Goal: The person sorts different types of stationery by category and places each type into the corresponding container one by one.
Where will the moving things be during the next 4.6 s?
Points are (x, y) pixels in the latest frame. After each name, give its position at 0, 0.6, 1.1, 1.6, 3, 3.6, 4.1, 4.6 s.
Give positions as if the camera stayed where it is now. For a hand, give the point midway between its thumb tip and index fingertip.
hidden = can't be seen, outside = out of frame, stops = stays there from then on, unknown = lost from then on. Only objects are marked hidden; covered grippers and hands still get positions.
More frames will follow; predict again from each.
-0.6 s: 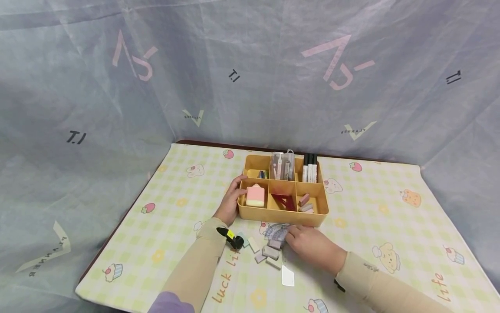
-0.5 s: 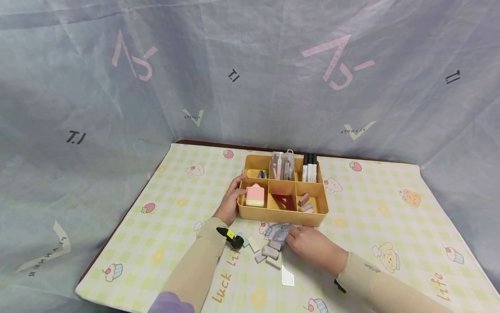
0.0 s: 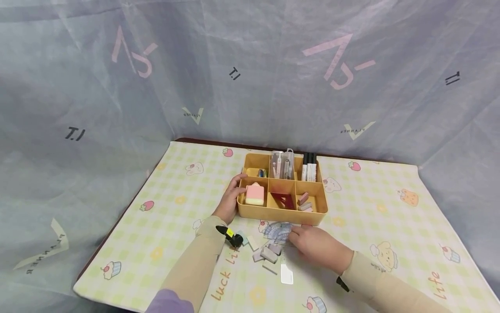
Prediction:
clear set square: (287, 235) (289, 205) (284, 188) (279, 196) (278, 198) (284, 200) stops
right hand: (296, 247) (297, 207) (288, 188) (283, 196) (286, 204) (287, 238) (288, 240) (292, 238)

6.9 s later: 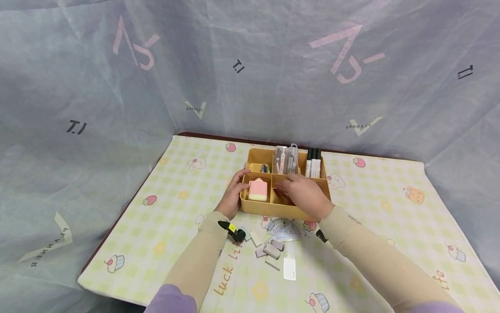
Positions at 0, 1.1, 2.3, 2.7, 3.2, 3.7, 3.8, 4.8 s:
translucent protractor: (286, 230) (286, 230) (281, 232) (280, 229) (286, 222) (297, 178) (296, 176) (286, 192)
right hand: (284, 189) (284, 197) (282, 234) (281, 235) (287, 224) (296, 178) (296, 174) (292, 190)

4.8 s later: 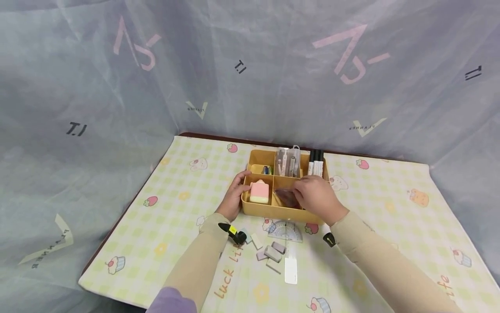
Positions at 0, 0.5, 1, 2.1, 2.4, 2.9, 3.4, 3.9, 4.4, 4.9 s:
translucent protractor: (285, 230) (285, 230) (285, 230) (279, 230) (283, 228) (287, 198) (284, 187) (281, 194) (281, 196) (286, 198)
right hand: (294, 192) (294, 204) (289, 203) (288, 234) (294, 229) (295, 201) (291, 187) (285, 195) (286, 201) (289, 229)

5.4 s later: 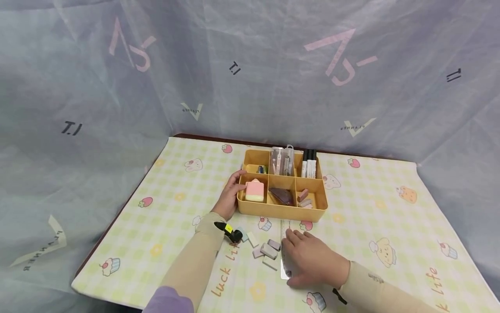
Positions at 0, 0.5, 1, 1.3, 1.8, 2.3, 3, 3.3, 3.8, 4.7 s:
clear straight ruler: (286, 251) (287, 249) (298, 237) (303, 196) (290, 190) (288, 194) (288, 190) (290, 196) stops
pale eraser in gray sleeve: (269, 250) (269, 250) (269, 250) (269, 250) (269, 250) (269, 250) (269, 250) (268, 250) (267, 249) (312, 184)
right hand: (285, 261) (296, 268) (312, 229) (320, 200) (301, 197) (295, 208) (281, 215) (265, 242) (263, 251) (308, 183)

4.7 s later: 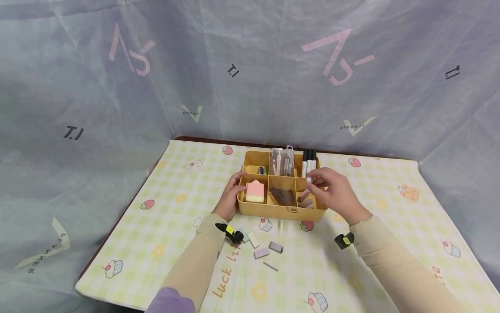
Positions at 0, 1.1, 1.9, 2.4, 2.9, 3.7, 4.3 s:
gray eraser: (276, 247) (276, 247) (276, 247) (272, 245) (297, 197) (308, 195) (308, 195)
right hand: (308, 183) (315, 184) (276, 227) (273, 249) (294, 199) (312, 190) (312, 187)

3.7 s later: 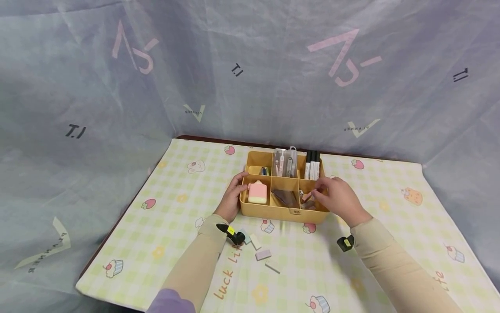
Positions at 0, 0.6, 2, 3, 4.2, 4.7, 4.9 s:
whitish eraser: (273, 266) (273, 266) (272, 265) (314, 191) (313, 194) hidden hidden
right hand: (315, 192) (316, 189) (270, 267) (315, 188) (315, 191) (282, 216) (267, 244)

